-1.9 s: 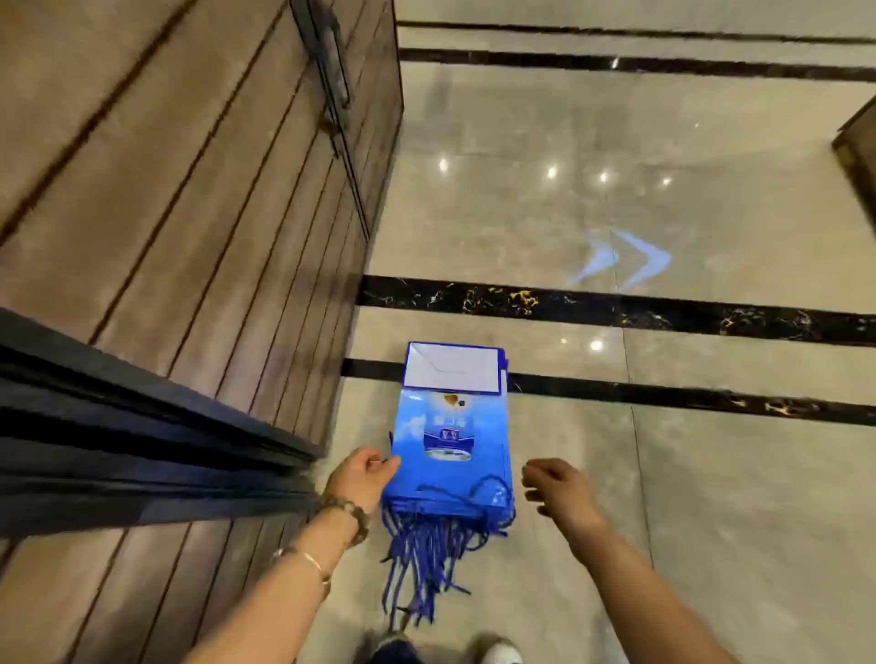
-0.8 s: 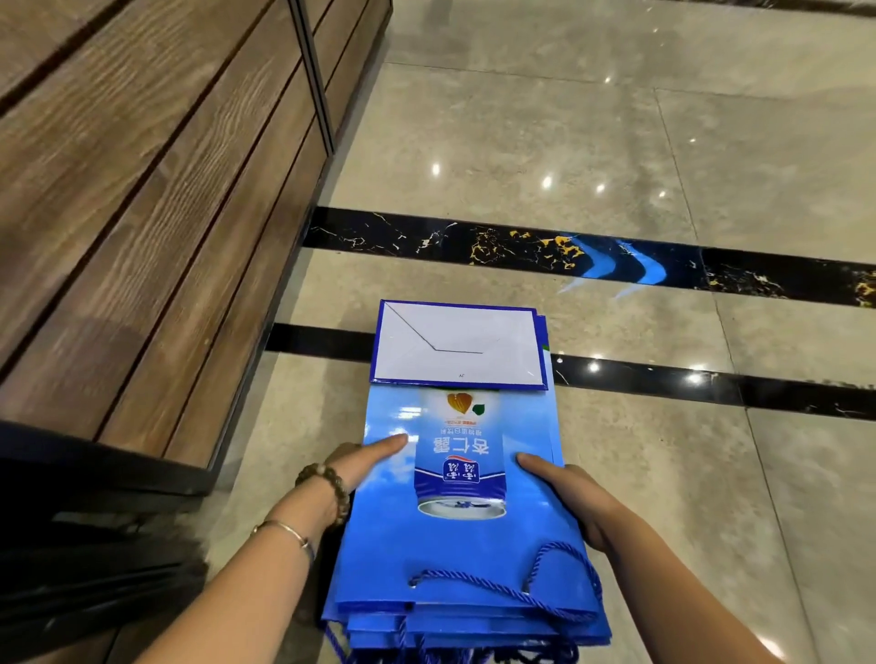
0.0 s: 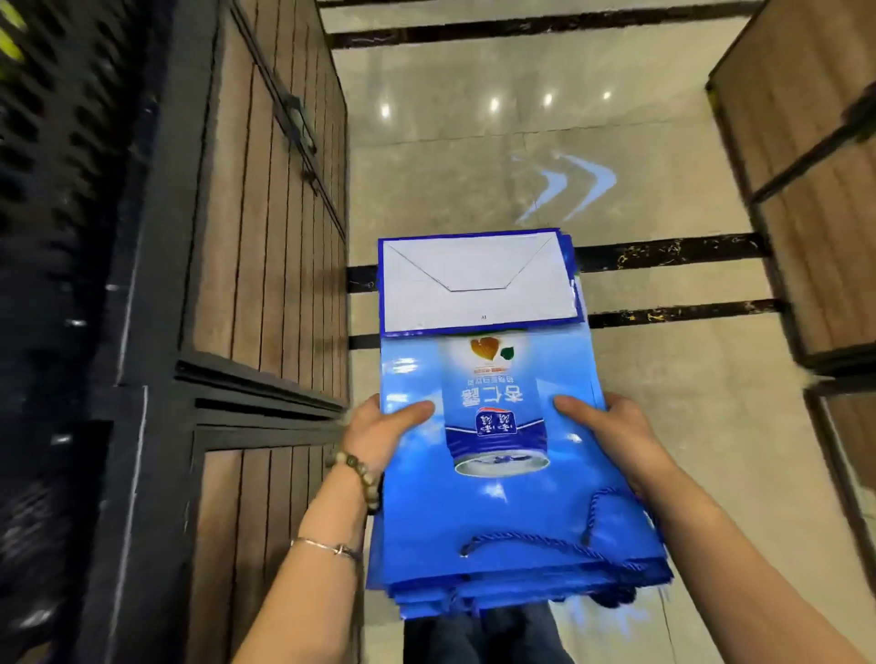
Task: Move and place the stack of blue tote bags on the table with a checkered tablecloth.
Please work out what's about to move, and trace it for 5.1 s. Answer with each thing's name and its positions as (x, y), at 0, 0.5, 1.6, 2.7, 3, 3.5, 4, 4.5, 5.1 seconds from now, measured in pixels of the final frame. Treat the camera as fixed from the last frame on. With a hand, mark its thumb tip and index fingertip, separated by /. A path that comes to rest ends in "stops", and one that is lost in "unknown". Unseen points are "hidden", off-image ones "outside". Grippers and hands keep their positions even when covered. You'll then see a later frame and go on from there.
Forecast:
stack of blue tote bags: (500, 431) outside hidden hidden hidden hidden hidden hidden hidden
blue tote bag with rope handles: (495, 411) outside hidden hidden hidden hidden hidden hidden hidden
left hand: (430, 413)/(427, 402) (731, 527)/(748, 515) unknown
right hand: (553, 404)/(555, 402) outside unknown

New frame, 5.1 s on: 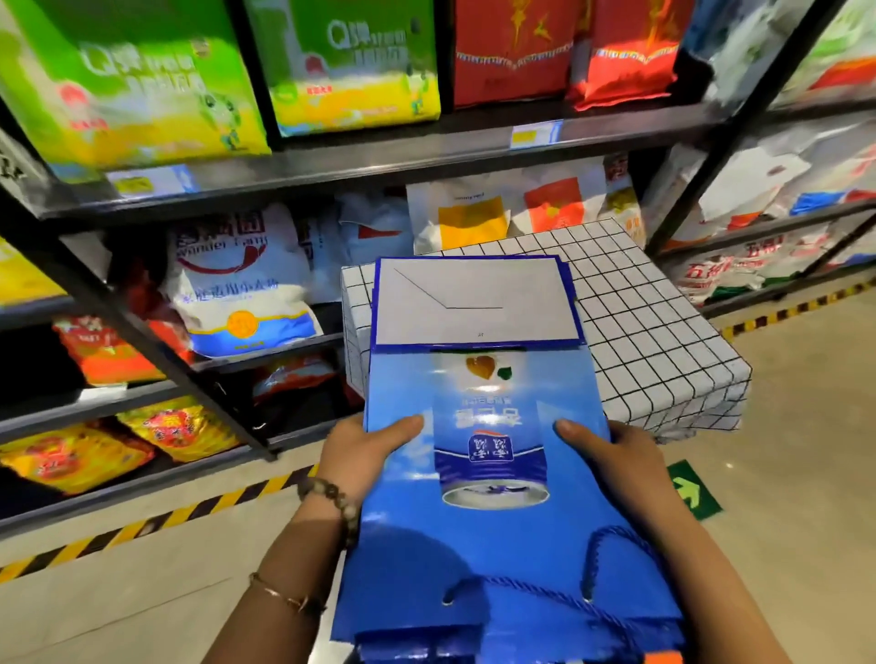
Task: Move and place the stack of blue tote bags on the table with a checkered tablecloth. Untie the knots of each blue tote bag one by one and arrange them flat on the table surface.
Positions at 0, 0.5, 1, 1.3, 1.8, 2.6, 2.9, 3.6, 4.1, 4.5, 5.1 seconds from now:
stack of blue tote bags: (490, 472) (510, 354) (524, 328) (509, 329) (538, 368) (617, 392) (605, 403) stops
blue tote bag with rope handles: (489, 441) (503, 343) (513, 325) (503, 330) (513, 326) (585, 345) (574, 361) (581, 366) (592, 368) (575, 356) (583, 352)
left hand: (420, 420)/(418, 418) (446, 337)/(442, 337) (491, 305)/(470, 329) (469, 336)/(468, 340) (485, 337)/(471, 331) (596, 376)/(563, 346) (591, 394)/(560, 384) (601, 420)/(590, 430) (595, 401)/(576, 378) (555, 353)/(552, 360) (624, 379)/(597, 361)
right hand: (558, 423)/(562, 440) (550, 326)/(553, 337) (541, 306)/(546, 320) (538, 316)/(541, 324) (547, 311)/(556, 327) (619, 354)/(615, 354) (608, 376)/(604, 372) (591, 346)/(605, 357) (617, 433)/(590, 392) (591, 313)/(596, 330) (592, 304)/(597, 297)

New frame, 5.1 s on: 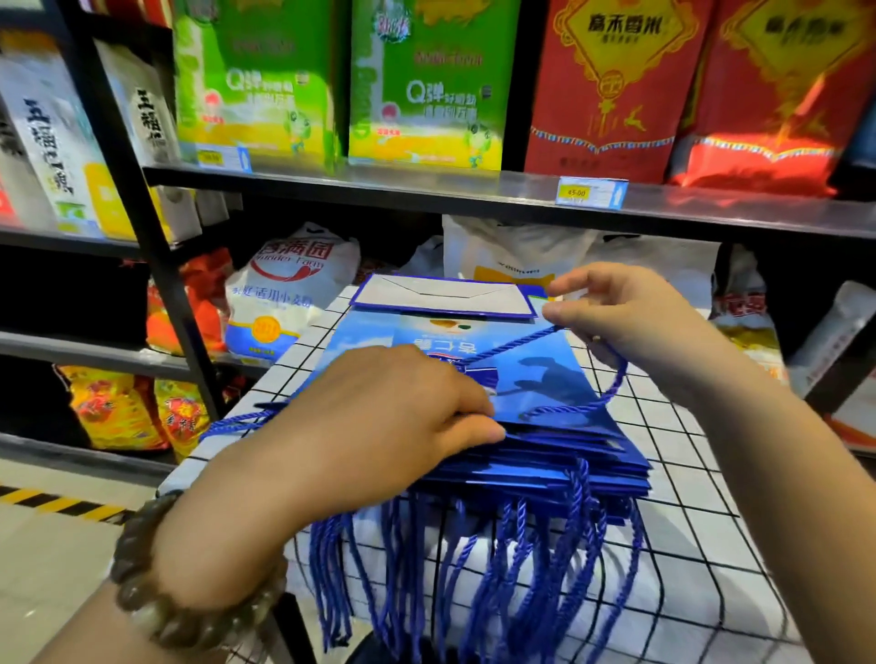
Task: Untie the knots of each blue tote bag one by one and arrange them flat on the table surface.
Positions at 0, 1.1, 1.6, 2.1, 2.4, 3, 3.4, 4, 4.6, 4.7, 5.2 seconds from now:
blue tote bag with rope handles: (486, 367) (467, 330) (455, 341) (430, 324) (462, 317) (402, 321) (435, 342) (423, 348) (427, 338) (425, 337) (431, 328)
left hand: (516, 411)/(506, 391) (462, 412)/(464, 340) (612, 528)/(611, 534) (572, 429)/(576, 449) (478, 373)/(475, 384) (426, 206)/(442, 218) (403, 387)/(401, 365) (426, 392)/(410, 391) (425, 361)/(399, 373) (423, 353)/(401, 362) (417, 349)/(375, 373)
right hand: (535, 309)/(544, 299) (508, 380)/(535, 395) (493, 355)/(505, 354) (473, 329)/(487, 289) (505, 298)/(529, 270) (399, 337)/(419, 357) (446, 335)/(439, 323) (454, 366)/(433, 357) (457, 362)/(445, 359) (454, 357)/(448, 354) (453, 350)/(452, 344)

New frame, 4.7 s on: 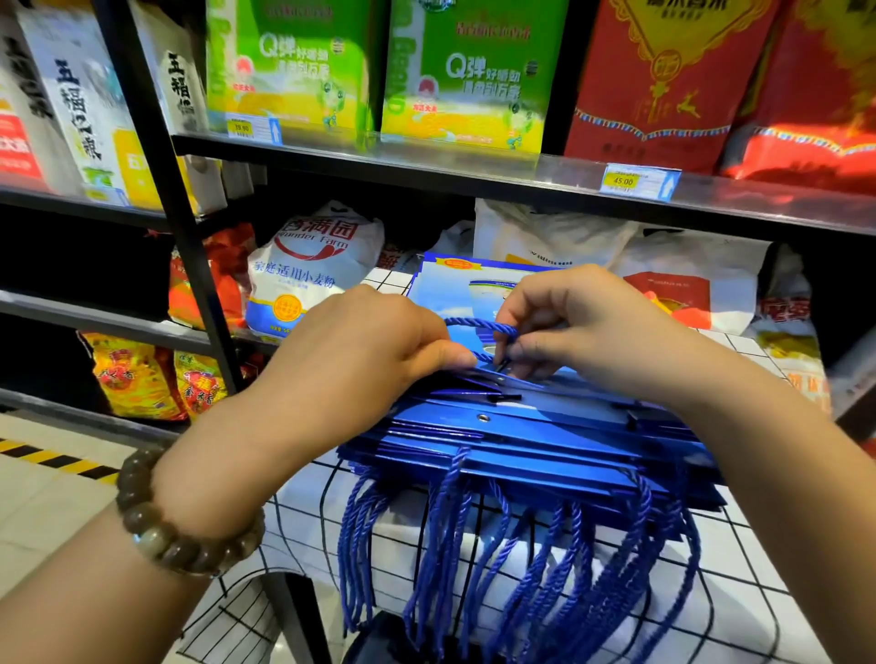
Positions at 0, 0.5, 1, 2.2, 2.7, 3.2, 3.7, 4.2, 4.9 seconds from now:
blue tote bag with rope handles: (476, 329) (485, 319) (482, 333) (510, 333) (509, 324) (506, 343) (509, 342) (635, 274) (783, 437)
left hand: (479, 347)/(446, 354) (473, 343)/(420, 364) (395, 400)/(417, 396) (493, 342)/(466, 375) (476, 379)/(443, 384) (483, 378)/(437, 401) (419, 332)/(350, 358) (539, 244)/(494, 280) (706, 430)/(668, 415)
right hand: (503, 351)/(501, 349) (503, 344)/(507, 338) (504, 367)/(506, 361) (516, 348)/(459, 327) (478, 369)/(451, 379) (515, 331)/(539, 337) (582, 349)/(638, 372) (724, 282)/(748, 321) (864, 443)/outside

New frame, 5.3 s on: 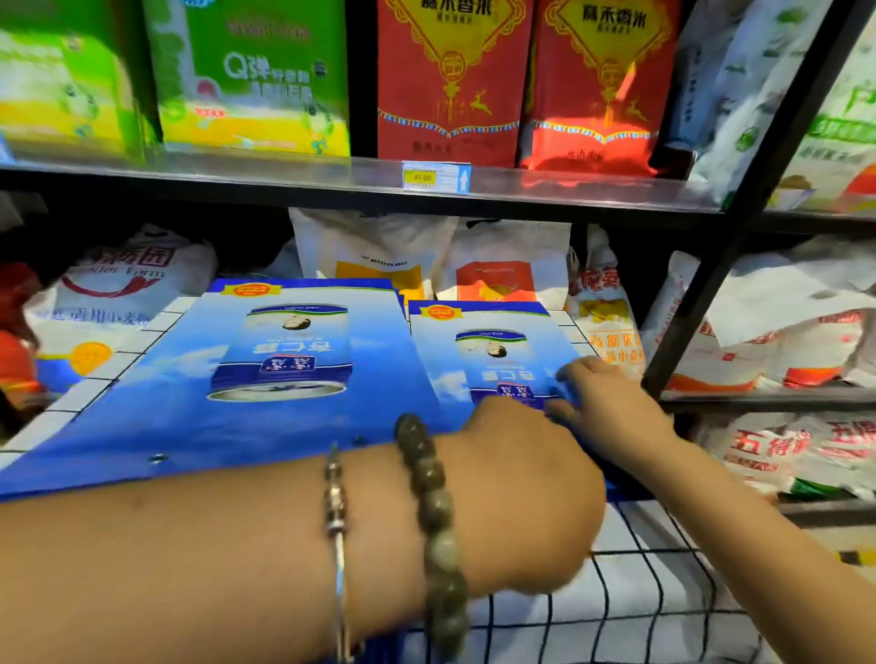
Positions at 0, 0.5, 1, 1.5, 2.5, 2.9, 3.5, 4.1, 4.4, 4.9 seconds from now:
blue tote bag with rope handles: (504, 376) (503, 370) (203, 458) stops
blue tote bag with rope handles: (281, 372) (281, 372) (281, 372) (259, 379) (213, 385) (239, 389) (235, 389) (219, 378) (213, 375) (223, 357)
right hand: (544, 394)/(558, 366) (470, 420)/(483, 369) (359, 441)/(275, 467) (310, 420)/(324, 434) (23, 473)/(203, 461) (167, 327)/(161, 350) (71, 329)/(85, 353) (139, 371)/(155, 404) (134, 380)/(154, 409) (139, 382)/(172, 413)

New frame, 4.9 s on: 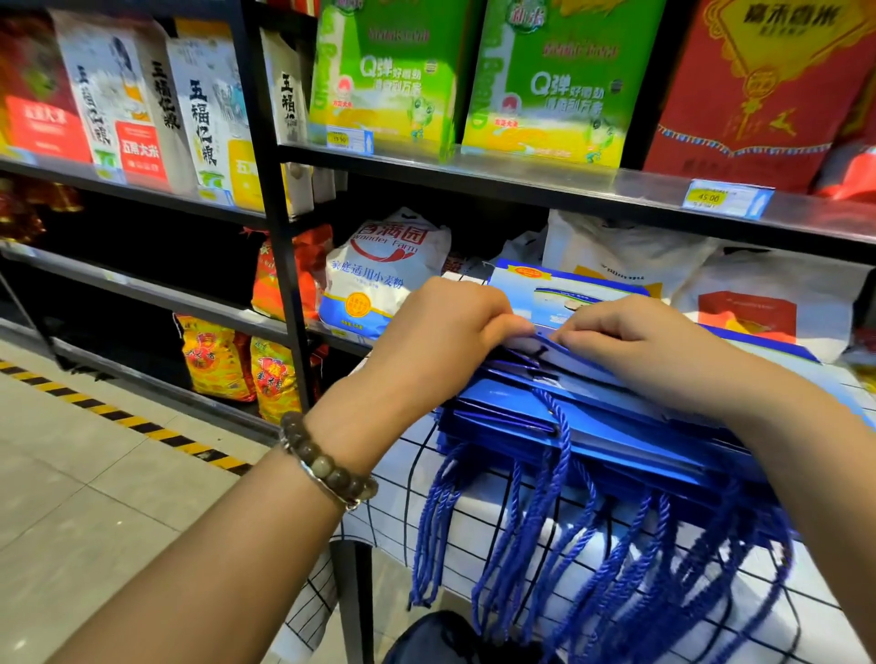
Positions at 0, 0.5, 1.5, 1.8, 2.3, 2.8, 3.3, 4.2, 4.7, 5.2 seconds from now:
blue tote bag with rope handles: (561, 331) (572, 336) (589, 342) (589, 344) (604, 346) (645, 245) (640, 272) (632, 355) (641, 362) (616, 360)
left hand: (531, 315)/(503, 331) (558, 330)/(513, 323) (564, 337)/(538, 347) (584, 359)/(569, 350) (527, 306)/(530, 289) (596, 263)/(604, 250) (604, 365)/(623, 290) (623, 331)/(627, 374) (633, 374)/(621, 394) (596, 276)/(602, 301)
right hand: (545, 336)/(563, 365) (561, 347)/(562, 369) (561, 365)/(555, 375) (561, 378)/(561, 383) (473, 423)/(488, 359) (671, 137)/(737, 237) (734, 281)/(745, 254) (667, 290)/(677, 311) (656, 293)/(661, 301) (604, 367)/(635, 401)

